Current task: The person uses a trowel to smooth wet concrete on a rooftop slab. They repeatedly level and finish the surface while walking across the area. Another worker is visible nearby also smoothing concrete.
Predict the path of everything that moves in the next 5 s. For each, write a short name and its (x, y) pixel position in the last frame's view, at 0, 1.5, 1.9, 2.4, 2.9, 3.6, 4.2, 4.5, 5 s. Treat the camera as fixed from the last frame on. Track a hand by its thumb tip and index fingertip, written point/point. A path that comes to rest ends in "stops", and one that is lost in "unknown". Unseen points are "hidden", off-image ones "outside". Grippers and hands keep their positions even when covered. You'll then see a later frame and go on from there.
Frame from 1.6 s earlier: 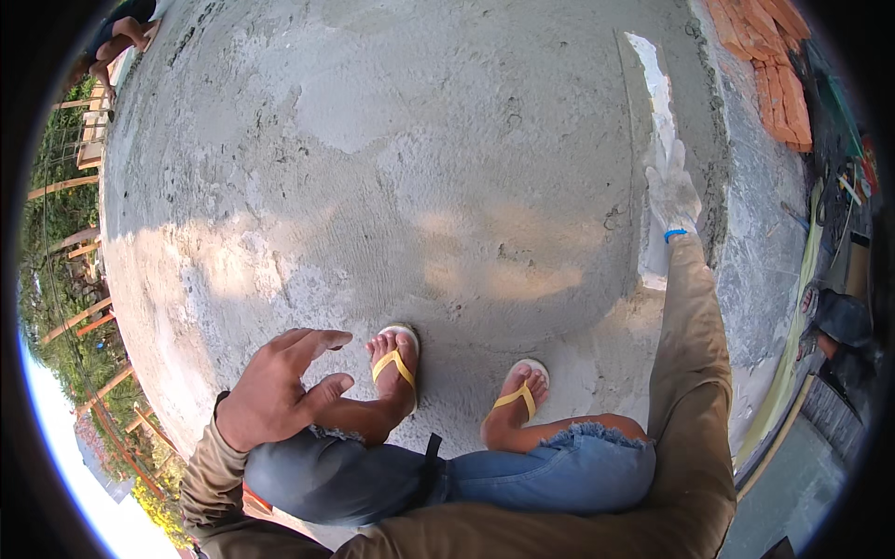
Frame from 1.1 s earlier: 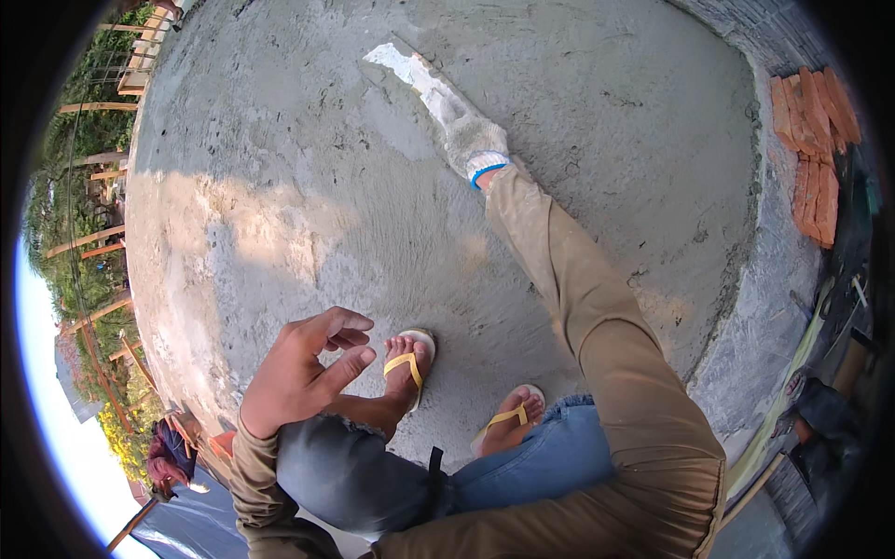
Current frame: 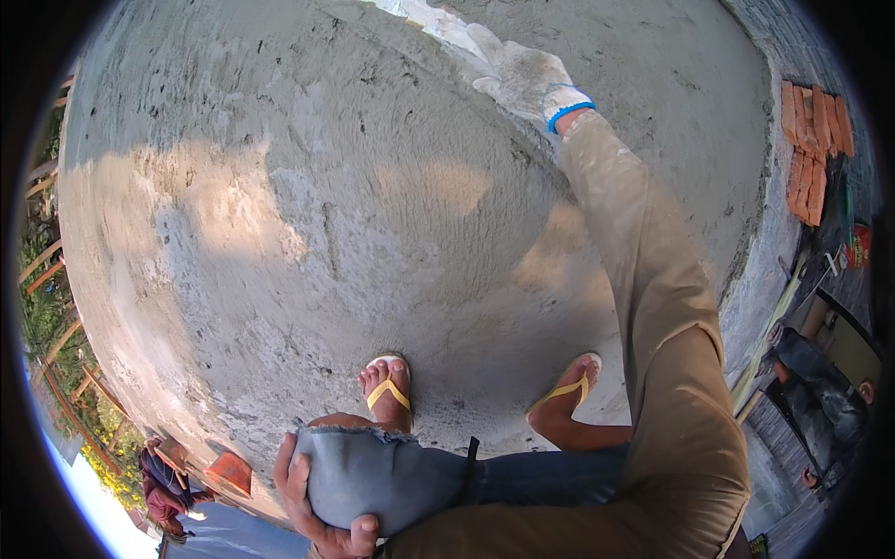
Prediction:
long white concrete trowel: (482, 59) (561, 165) (327, 165) (399, 235) (357, 206) (276, 191) (497, 257) (607, 282) (581, 421)
left hand: (374, 519)/(296, 451) (349, 541)/(306, 483) (349, 541)/(310, 484) (343, 542)/(302, 491) (344, 537)/(314, 485) (315, 521)/(309, 479) (350, 512)/(349, 484) (429, 517)/(426, 482) (460, 472)/(469, 435)
right hand: (485, 81)/(482, 37) (555, 196)/(595, 153) (354, 206)/(339, 161) (443, 278)/(435, 237) (388, 246)/(369, 203) (292, 212)/(280, 181) (516, 297)/(518, 257) (599, 334)/(626, 306) (556, 440)/(584, 441)

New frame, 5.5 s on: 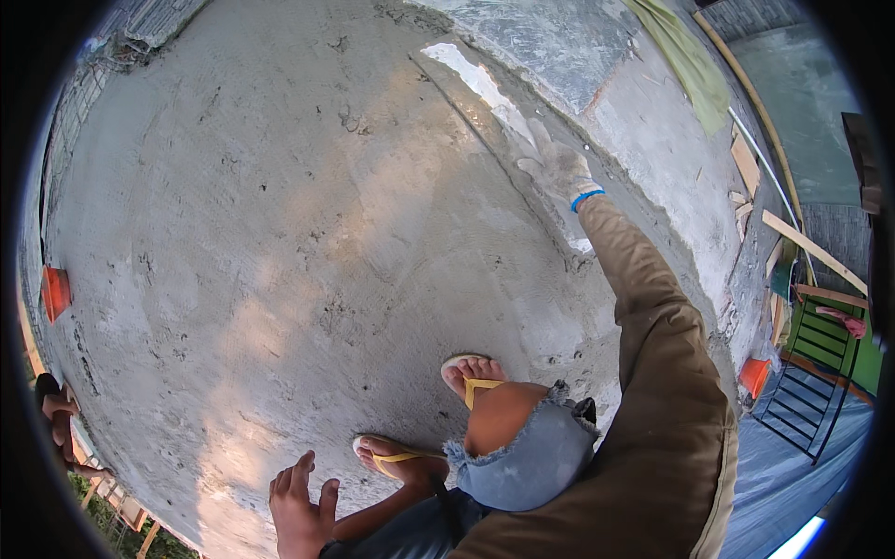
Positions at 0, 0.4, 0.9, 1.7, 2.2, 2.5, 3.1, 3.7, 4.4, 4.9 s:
long white concrete trowel: (510, 133) (432, 185) (576, 241) (514, 203) (485, 291) (527, 296) (503, 232) (445, 218) (433, 271) (338, 275)
left hand: (334, 484)/(309, 454) (376, 470)/(360, 437) (372, 470)/(362, 441) (347, 454)/(328, 424) (351, 480)/(330, 447) (336, 498)/(310, 470) (346, 490)/(320, 461) (332, 487)/(308, 454) (334, 498)/(306, 468) (331, 497)/(300, 466)
right hand: (522, 164)/(534, 121) (455, 213)/(439, 168) (592, 297)/(605, 262) (543, 239)/(545, 201) (521, 318)/(509, 285) (556, 330)/(552, 299) (533, 276)/(535, 238) (485, 270)/(486, 225) (479, 293)/(454, 262) (360, 297)/(332, 269)

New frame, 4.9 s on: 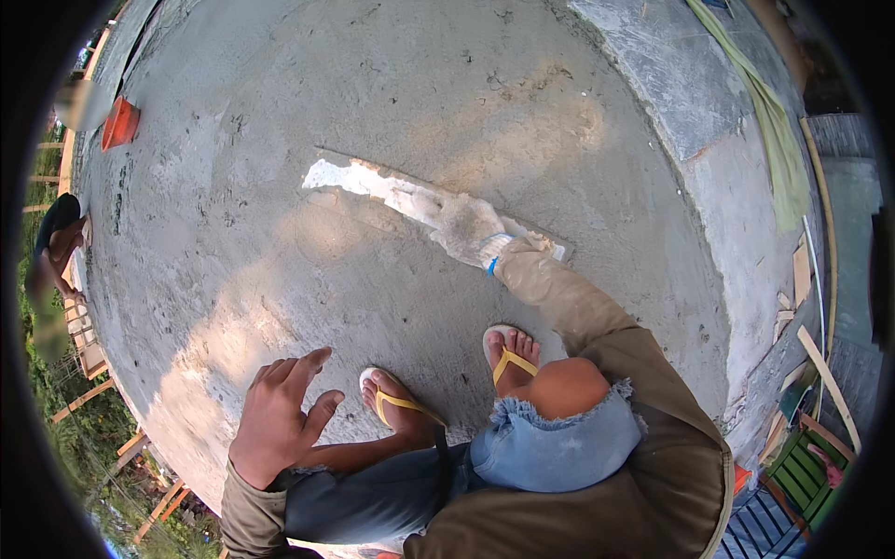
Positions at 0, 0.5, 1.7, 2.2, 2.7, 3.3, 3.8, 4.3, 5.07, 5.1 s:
long white concrete trowel: (431, 207) (482, 206) (411, 288) (450, 163) (349, 390) (313, 339) (370, 433) (398, 312) (599, 371) (587, 374)
left hand: (340, 398)/(324, 353) (326, 408)/(305, 366) (201, 455)/(185, 440) (270, 490)/(251, 479) (316, 495)/(303, 485) (322, 488)/(312, 479) (261, 440)/(250, 422) (290, 467)/(282, 453) (380, 517)/(362, 498) (381, 517)/(363, 497)
right hand: (441, 235)/(428, 199) (500, 237)/(485, 201) (456, 271)/(417, 266) (490, 173)/(469, 143) (385, 387)/(361, 371) (340, 355)/(330, 333) (391, 439)/(381, 427) (417, 339)/(423, 312) (609, 409)/(624, 387) (599, 410)/(612, 386)

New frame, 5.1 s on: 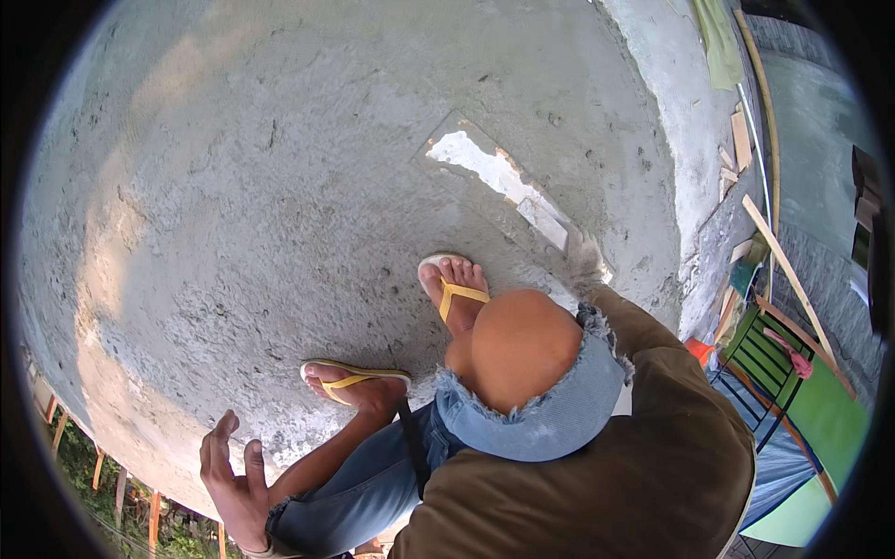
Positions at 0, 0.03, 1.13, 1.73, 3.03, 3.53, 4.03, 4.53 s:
long white concrete trowel: (524, 200) (509, 203) (627, 194) (580, 50) outside (437, 132) (508, 110) (254, 114)
left hand: (253, 441)/(229, 416) (253, 441)/(228, 415) (268, 406)/(258, 392) (280, 387)/(266, 364) (320, 431)/(299, 409) (308, 383)/(290, 360) (306, 386)/(288, 358) (309, 411)/(276, 380)
right hand: (547, 248)/(560, 217) (534, 248)/(545, 216) (626, 230)/(643, 206) (601, 96)/(591, 65) outside (457, 171)/(453, 126) (526, 141)/(547, 117) (267, 144)/(270, 107)

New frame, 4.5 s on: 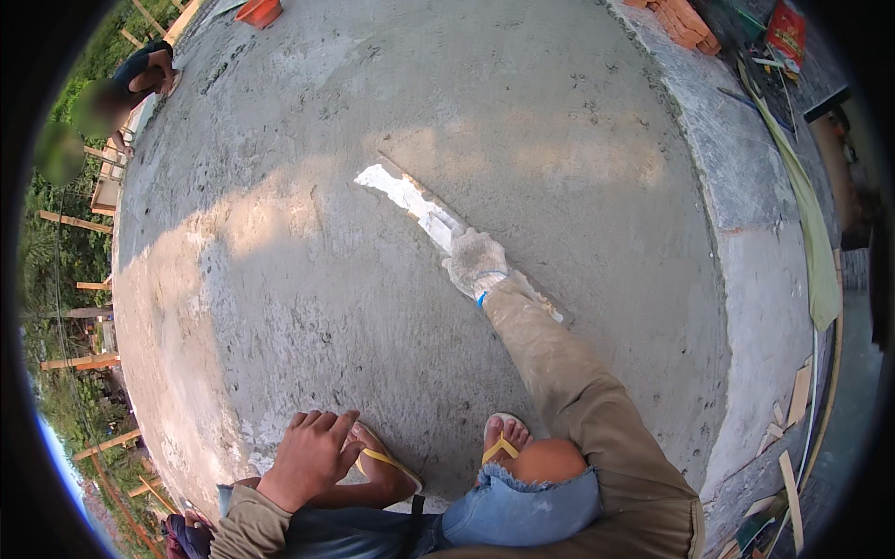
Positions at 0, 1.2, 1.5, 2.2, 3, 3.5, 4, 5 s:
long white concrete trowel: (450, 235) (599, 316) (470, 210) (330, 365) (335, 215) (353, 131) hidden (681, 288)
left hand: (359, 448)/(355, 413) (326, 468)/(314, 428) (351, 496)/(338, 454) (302, 484)/(281, 442) (274, 468)/(258, 439) (359, 507)/(358, 497) outside (120, 420)/(131, 426)
right hand: (446, 262)/(463, 239) (604, 351)/(625, 335) (477, 222)/(496, 205) (327, 365)/(321, 357) (331, 218)/(330, 188) (343, 146)/(380, 124) unknown

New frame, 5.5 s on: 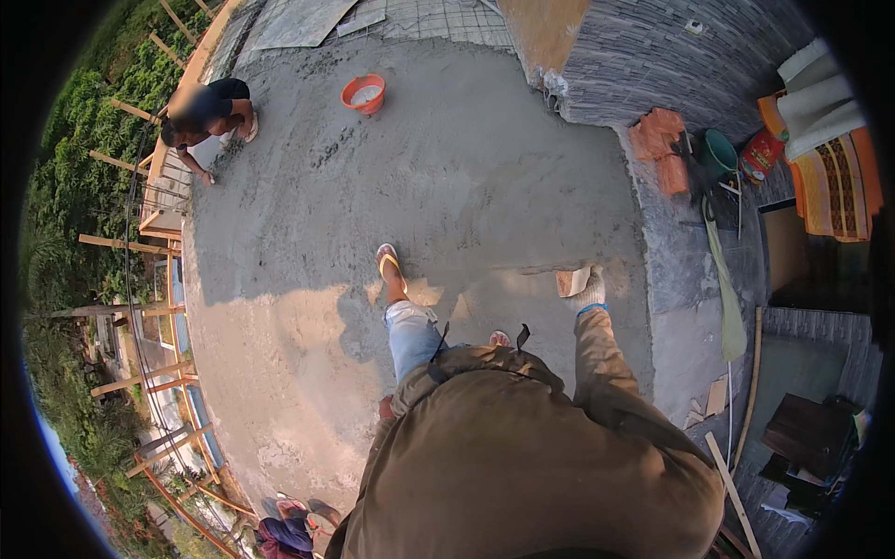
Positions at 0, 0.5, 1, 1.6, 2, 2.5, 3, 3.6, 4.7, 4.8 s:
long white concrete trowel: (562, 277) (533, 245) (527, 284) (517, 201) (507, 173) (461, 162) (482, 121) (433, 97) (376, 132) (393, 114)
orange plastic bucket: (364, 95) (364, 95) (364, 95) (364, 95) (364, 95) (384, 95) (376, 91) (312, 138) (325, 223) (323, 220)
left hand: (402, 396)/(396, 395) (344, 259)/(344, 256) (331, 228)/(335, 229) (319, 167)/(325, 165) (332, 120)/(335, 122) (377, 100)/(367, 104) (367, 89)/(368, 96) (296, 142)/(295, 146) (290, 244)/(294, 246) (288, 240)/(292, 242)
right hand: (596, 264)/(578, 255) (565, 246)/(555, 230) (544, 296)/(534, 278) (546, 194)/(533, 191) (532, 165)/(523, 165) (484, 151)/(478, 159) (491, 109)/(490, 122) (438, 93)/(448, 94) (386, 124)/(398, 125) (399, 108)/(410, 111)

